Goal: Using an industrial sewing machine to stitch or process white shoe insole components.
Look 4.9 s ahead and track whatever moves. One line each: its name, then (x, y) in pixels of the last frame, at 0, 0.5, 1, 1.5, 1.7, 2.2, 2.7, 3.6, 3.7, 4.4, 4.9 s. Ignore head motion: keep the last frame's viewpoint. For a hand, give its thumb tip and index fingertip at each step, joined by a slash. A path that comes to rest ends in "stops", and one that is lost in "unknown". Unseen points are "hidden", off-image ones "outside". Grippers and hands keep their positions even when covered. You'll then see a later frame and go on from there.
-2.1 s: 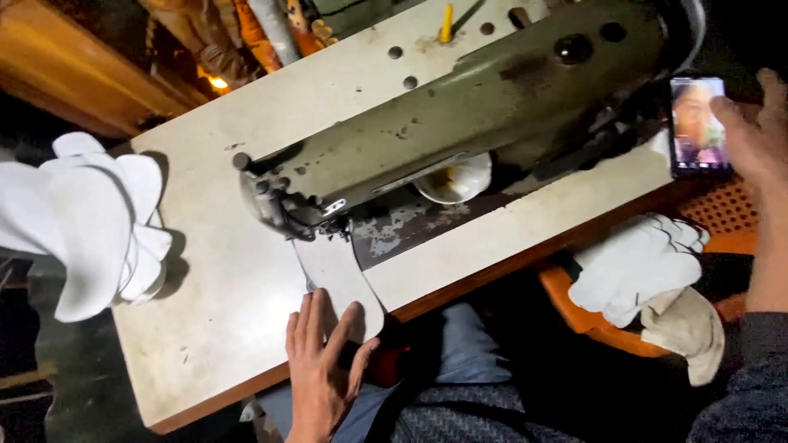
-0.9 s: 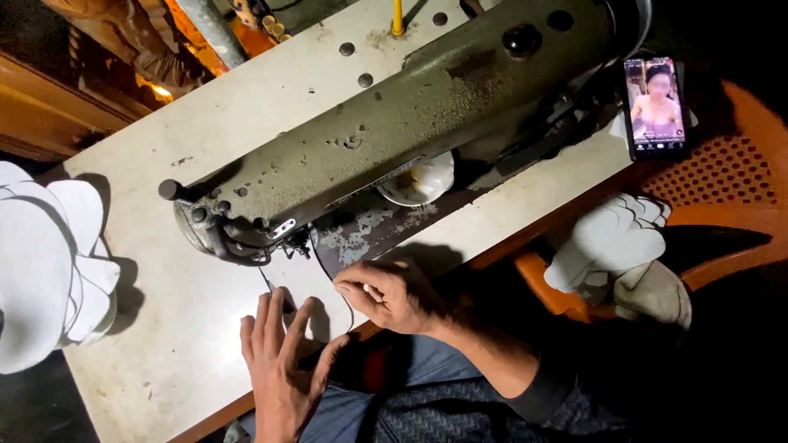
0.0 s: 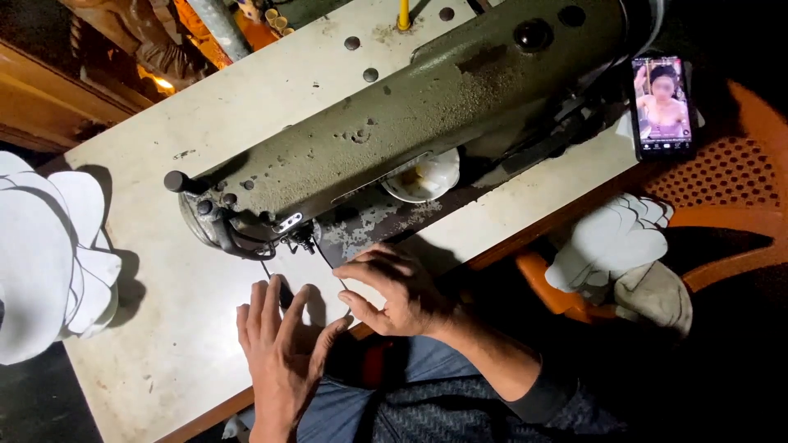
white shoe insole: (303, 271) (300, 271) (292, 277) (291, 272) (291, 271) (290, 265) (292, 259) (284, 246) (284, 246) (269, 220) (259, 212)
left hand: (341, 330)/(307, 291) (334, 324)/(299, 288) (328, 318)/(295, 287) (320, 313)/(296, 284) (317, 311)/(295, 283) (315, 308)/(293, 280) (311, 301)/(286, 276) (302, 290)/(278, 265) (303, 292)/(278, 263) (284, 281)/(268, 245) (289, 276)/(269, 249)
right hand: (342, 293)/(337, 270) (332, 297)/(328, 277) (330, 298)/(321, 290) (327, 299)/(319, 287) (327, 300)/(317, 285) (326, 304)/(315, 285) (328, 304)/(319, 283) (324, 311)/(315, 282) (324, 312)/(315, 281) (318, 314)/(302, 280) (317, 315)/(303, 278)

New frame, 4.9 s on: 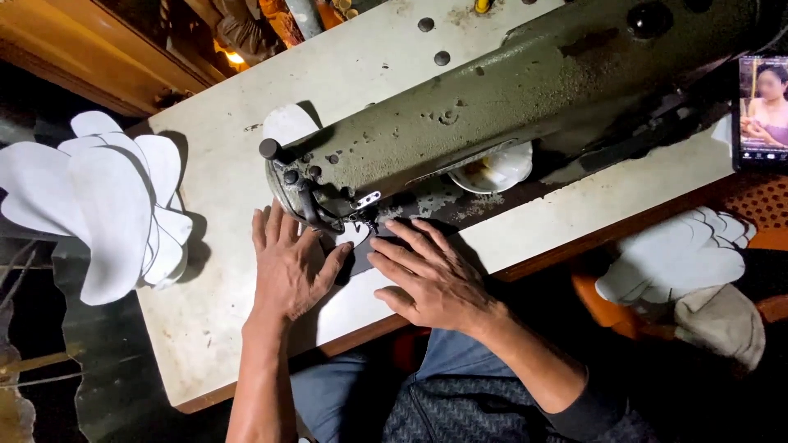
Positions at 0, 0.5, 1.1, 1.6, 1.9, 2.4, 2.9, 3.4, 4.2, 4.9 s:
white shoe insole: (323, 187) (309, 221) (302, 260) (354, 264) (367, 266) (370, 268) (370, 264) stops
left hand: (345, 252)/(328, 224) (352, 255)/(323, 230) (356, 284)/(337, 259) (380, 319)/(354, 287) (404, 336)/(377, 298) (406, 345)/(384, 305) (403, 340)/(376, 297) (401, 334)/(374, 295) (393, 326)/(371, 294) (387, 317)/(369, 289)
right hand: (375, 291)/(364, 254) (375, 290)/(367, 255) (378, 284)/(376, 254) (385, 282)/(382, 253) (385, 280)/(384, 252) (387, 275)/(386, 250) stops

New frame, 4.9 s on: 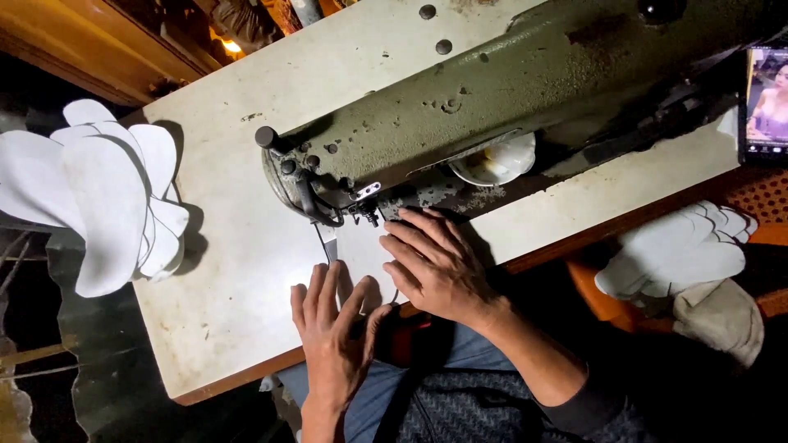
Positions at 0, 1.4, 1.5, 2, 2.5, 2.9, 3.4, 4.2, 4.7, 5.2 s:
white shoe insole: (363, 251) (359, 243) (359, 241) (358, 239) (357, 235) (358, 237) (352, 227) (338, 208) (334, 192) (324, 190)
left hand: (385, 309)/(367, 280) (377, 296)/(359, 267) (377, 295)/(360, 266) (375, 290)/(358, 260) (374, 282)/(355, 252) (370, 276)/(350, 245) (372, 267)/(334, 235) (351, 267)/(330, 226) (349, 260)/(325, 204) (363, 258)/(326, 191)
right hand: (387, 262)/(383, 240) (386, 264)/(385, 241) (387, 264)/(385, 241) (387, 263)/(385, 242) (388, 263)/(385, 241) (385, 266)/(379, 240) (383, 267)/(378, 242) (372, 277)/(370, 239) (369, 282)/(371, 236) (364, 285)/(377, 227)

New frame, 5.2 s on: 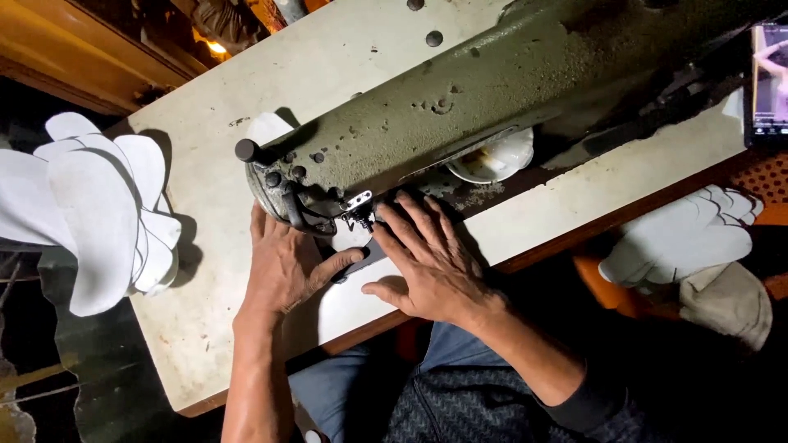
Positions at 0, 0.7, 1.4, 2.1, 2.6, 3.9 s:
white shoe insole: (318, 194) (298, 228) (336, 268) (363, 270) (363, 266) (361, 251)
left hand: (361, 261)/(320, 194) (361, 269)/(322, 233) (381, 303)/(359, 271) (417, 334)/(379, 288) (413, 329)/(374, 284) (393, 318)/(368, 279)
right hand: (363, 290)/(374, 230) (363, 292)/(374, 225) (371, 280)/(369, 228) (382, 260)/(375, 227) (384, 259)/(377, 229) (394, 266)/(382, 253)

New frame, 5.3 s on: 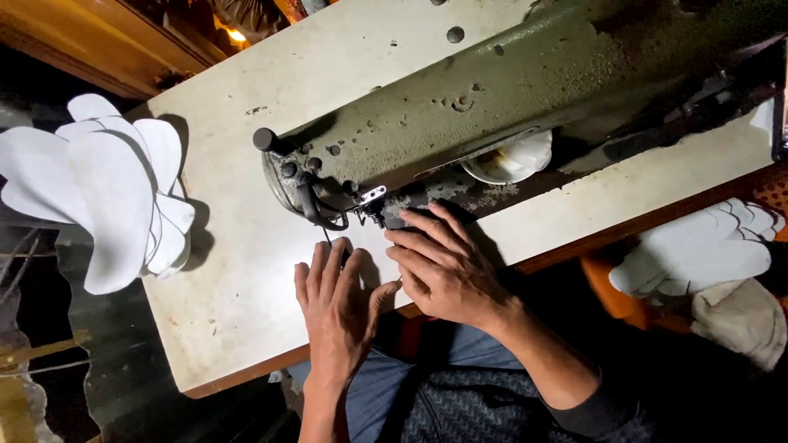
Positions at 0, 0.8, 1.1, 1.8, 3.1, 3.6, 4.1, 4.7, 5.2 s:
white shoe insole: (367, 244) (362, 237) (358, 230) (351, 222) (328, 164) (314, 115) (308, 109) (292, 92) (292, 92)
white shoe insole: hidden hidden hidden (694, 248) (676, 256) (682, 255) (658, 253) (703, 268) (498, 313)
left hand: (392, 290)/(360, 253) (383, 279)/(353, 245) (380, 276)/(357, 245) (377, 262)/(347, 231) (355, 249)/(325, 230) (347, 241)/(321, 221) (340, 236)/(322, 220) (325, 253)/(296, 227) (358, 324)/(350, 292)
right hand: (398, 262)/(388, 251) (446, 326)/(454, 328) (540, 299)/(536, 294) (647, 257)/(663, 263) (674, 279)/(692, 281) (679, 271)/(654, 275) (646, 258)/(668, 271) (709, 295)/(717, 298) (520, 322)/(539, 302)

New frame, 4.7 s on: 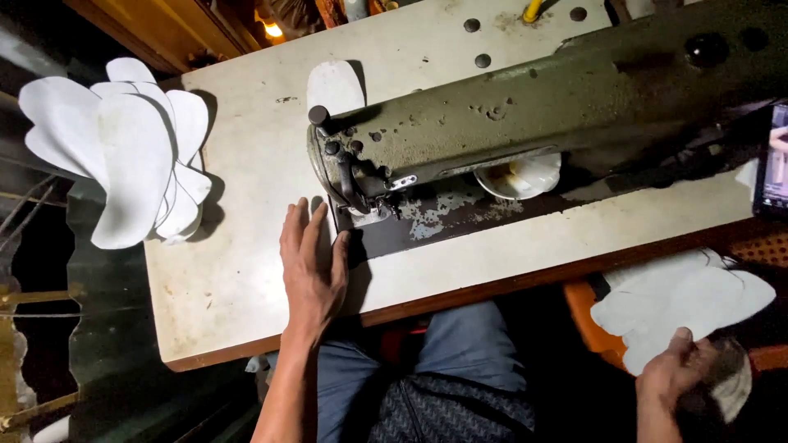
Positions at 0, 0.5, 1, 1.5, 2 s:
white shoe insole: (683, 308) (496, 318) (451, 358) (408, 323) (391, 310)
white shoe insole: hidden (521, 258) (461, 295) (576, 308) (671, 289)
left hand: (342, 238)/(321, 208) (370, 304)/(366, 273) (410, 329)/(413, 341) (350, 304)/(327, 282) (330, 296)/(326, 284)
right hand: (687, 333)/(693, 337) (515, 329)/(535, 313) (465, 343)/(466, 314) (598, 318)/(601, 308) (692, 312)/(693, 297)

